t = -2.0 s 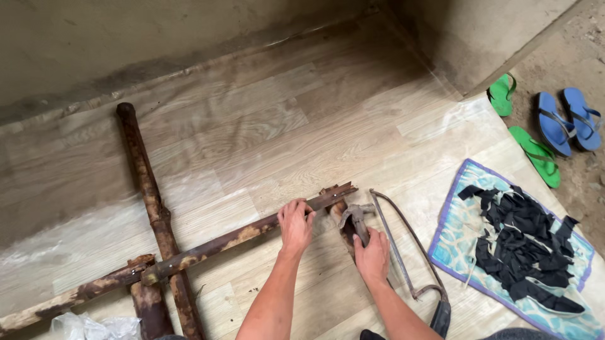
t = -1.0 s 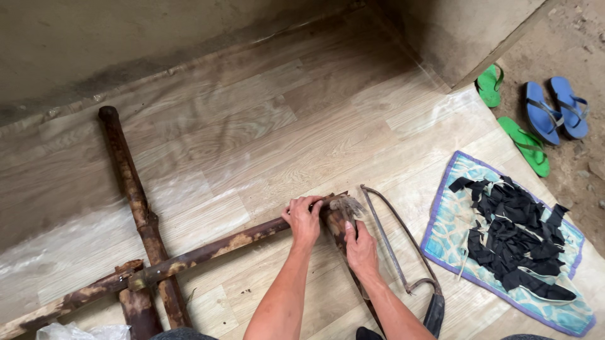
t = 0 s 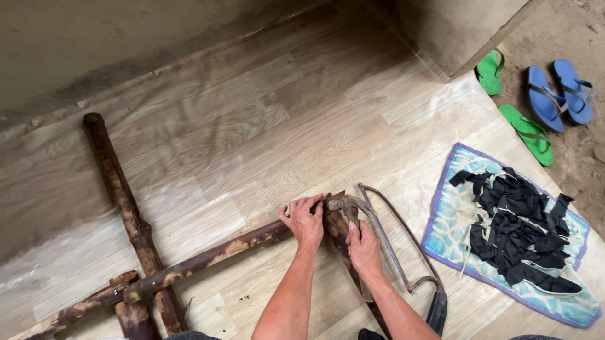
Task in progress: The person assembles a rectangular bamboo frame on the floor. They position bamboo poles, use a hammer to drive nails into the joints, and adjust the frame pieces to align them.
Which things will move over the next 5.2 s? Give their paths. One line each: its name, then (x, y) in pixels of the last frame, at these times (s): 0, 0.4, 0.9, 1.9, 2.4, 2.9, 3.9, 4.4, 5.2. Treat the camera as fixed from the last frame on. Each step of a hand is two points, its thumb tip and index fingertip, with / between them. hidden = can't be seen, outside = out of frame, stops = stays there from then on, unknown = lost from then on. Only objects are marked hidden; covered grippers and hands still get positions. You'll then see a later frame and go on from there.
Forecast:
claw hammer: (354, 225) (352, 223) (351, 219) (354, 213) (348, 220) (347, 222) (349, 221) (350, 216) (343, 217)
right hand: (350, 223)/(348, 233) (349, 224)/(349, 232) (349, 219)/(353, 218) (349, 213)/(353, 214) (344, 219)/(353, 217) (344, 223)/(352, 220) (346, 221)/(350, 220) (346, 218)/(349, 216) (338, 218)/(347, 214)

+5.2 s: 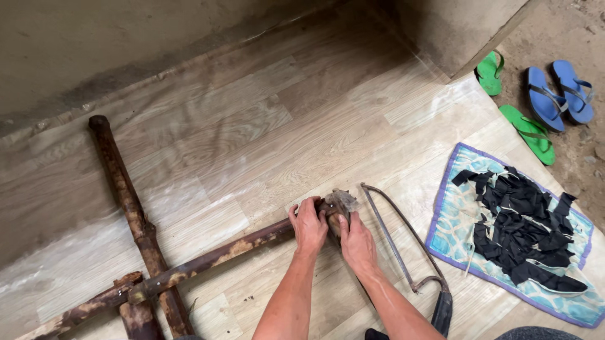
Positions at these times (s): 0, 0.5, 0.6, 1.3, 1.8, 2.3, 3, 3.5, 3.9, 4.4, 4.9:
claw hammer: (347, 217) (354, 217) (360, 218) (370, 222) (363, 229) (363, 232) (349, 242) stops
dark mottled bamboo crosspiece: (239, 246) (240, 245) (241, 246) (231, 235) (231, 235) (232, 240) (221, 243) stops
left hand: (321, 212)/(318, 199) (325, 214)/(319, 198) (326, 223)/(310, 204) (312, 209)/(301, 193) (286, 220)/(279, 199) (273, 236)/(265, 210) (249, 305)/(228, 285) (226, 338)/(203, 322) outside outside outside
right hand: (342, 217)/(351, 214) (350, 215)/(354, 213) (357, 216)/(355, 224) (365, 227)/(377, 220) (359, 236)/(370, 220) (352, 237)/(364, 221) (331, 281)/(347, 255) (313, 291)/(325, 273) (257, 339)/outside outside outside

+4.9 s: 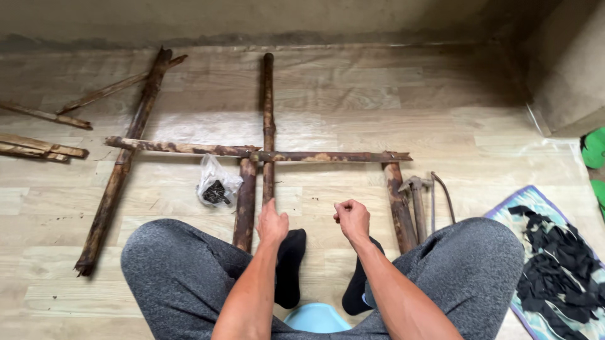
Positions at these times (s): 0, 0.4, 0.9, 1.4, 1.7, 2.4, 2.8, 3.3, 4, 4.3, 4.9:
left hand: (285, 213)/(272, 198) (283, 208)/(280, 207) (271, 220)/(264, 217) (271, 245)/(250, 234) (272, 250)/(257, 233) (277, 245)/(263, 228) (276, 240)/(262, 224) (276, 225)/(274, 227) (288, 200)/(284, 195) (282, 183)/(277, 175) (307, 197)/(305, 194)
right hand: (337, 206)/(338, 209) (342, 194)/(341, 208) (316, 210)/(315, 209) (313, 213)/(314, 213) (319, 212)/(319, 213) (320, 208)/(320, 209) (319, 209)/(319, 208) (326, 206)/(327, 206) (345, 192)/(351, 186) (351, 175)/(360, 168) (388, 201)/(392, 198)

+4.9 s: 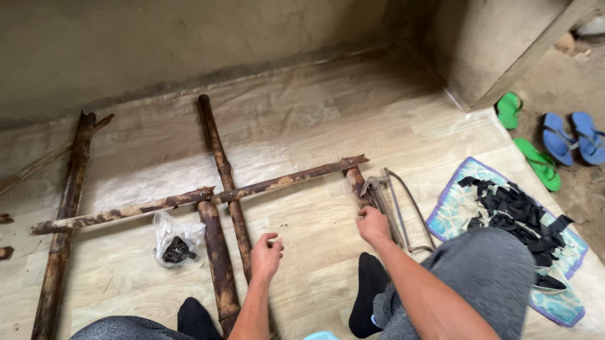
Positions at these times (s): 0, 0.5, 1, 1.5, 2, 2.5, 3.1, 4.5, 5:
hacksaw with black handle: (409, 217) (405, 215) (399, 208) (359, 190) (298, 234) (293, 247) (293, 234) (369, 216) (364, 216)
left hand: (280, 240)/(276, 236) (298, 237)/(290, 225) (297, 235)/(288, 224) (301, 241)/(297, 237) (294, 239)/(298, 240) (292, 243)/(293, 243) (304, 235)/(306, 231) (304, 250)/(299, 246) (308, 243)/(305, 254)
right hand: (358, 219)/(360, 214) (389, 234)/(399, 229) (389, 232)/(397, 228) (363, 192)/(363, 192) (311, 226)/(305, 231) (310, 253)/(312, 245) (308, 260)/(315, 260) (352, 224)/(355, 233) (353, 224)/(358, 233)

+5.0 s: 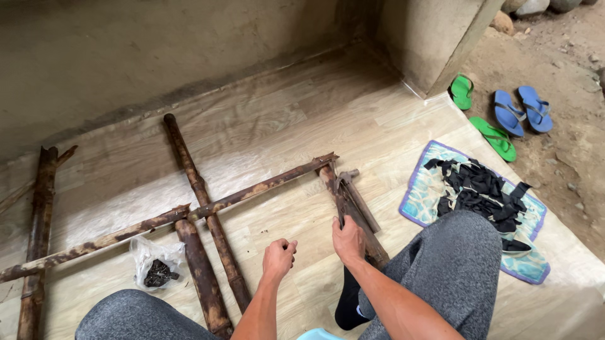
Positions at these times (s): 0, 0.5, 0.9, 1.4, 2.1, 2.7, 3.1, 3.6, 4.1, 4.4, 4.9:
hacksaw with black handle: (340, 208) (340, 212) (325, 204) (315, 209) (313, 211) (314, 210) (311, 210) (328, 191) (393, 204) stops
left hand: (295, 243)/(293, 254) (290, 249)/(291, 252) (289, 248)/(290, 251) (287, 252)/(287, 254) (289, 252)/(287, 259) (287, 251)/(286, 253) (287, 251)/(286, 254) (279, 253)/(274, 250) (293, 244)/(288, 239) (304, 242)/(300, 235) (297, 248)/(292, 243)
right hand: (335, 218)/(341, 226) (338, 216)/(340, 225) (328, 219)/(333, 229) (318, 224)/(325, 236) (317, 229)/(323, 235) (318, 230)/(320, 230) (313, 231)/(318, 238) (333, 208)/(332, 218) (378, 223)/(383, 225) (379, 241)/(384, 234) (379, 242)/(392, 234)

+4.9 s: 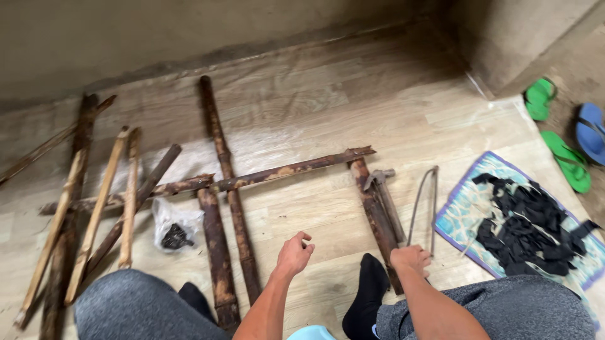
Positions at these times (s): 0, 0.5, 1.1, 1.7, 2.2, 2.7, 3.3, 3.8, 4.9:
pale split bamboo slat: (130, 200) (130, 200) (130, 200) (123, 193) (127, 201) (130, 165) (241, 154) (284, 177) (340, 223)
left hand: (312, 246)/(308, 239) (260, 257)/(257, 252) (224, 239)/(223, 236) (161, 240)/(136, 233) (157, 248)/(140, 244) (151, 236)/(145, 231) (213, 224)/(219, 219) (249, 229)/(251, 233) (286, 267)/(286, 255)
right hand: (399, 252)/(415, 246) (319, 222)/(322, 227) (276, 235)/(280, 238) (238, 232)/(244, 232) (212, 267)/(235, 247) (210, 254)/(232, 237) (252, 222)/(256, 238) (272, 222)/(274, 225) (330, 236)/(329, 239)

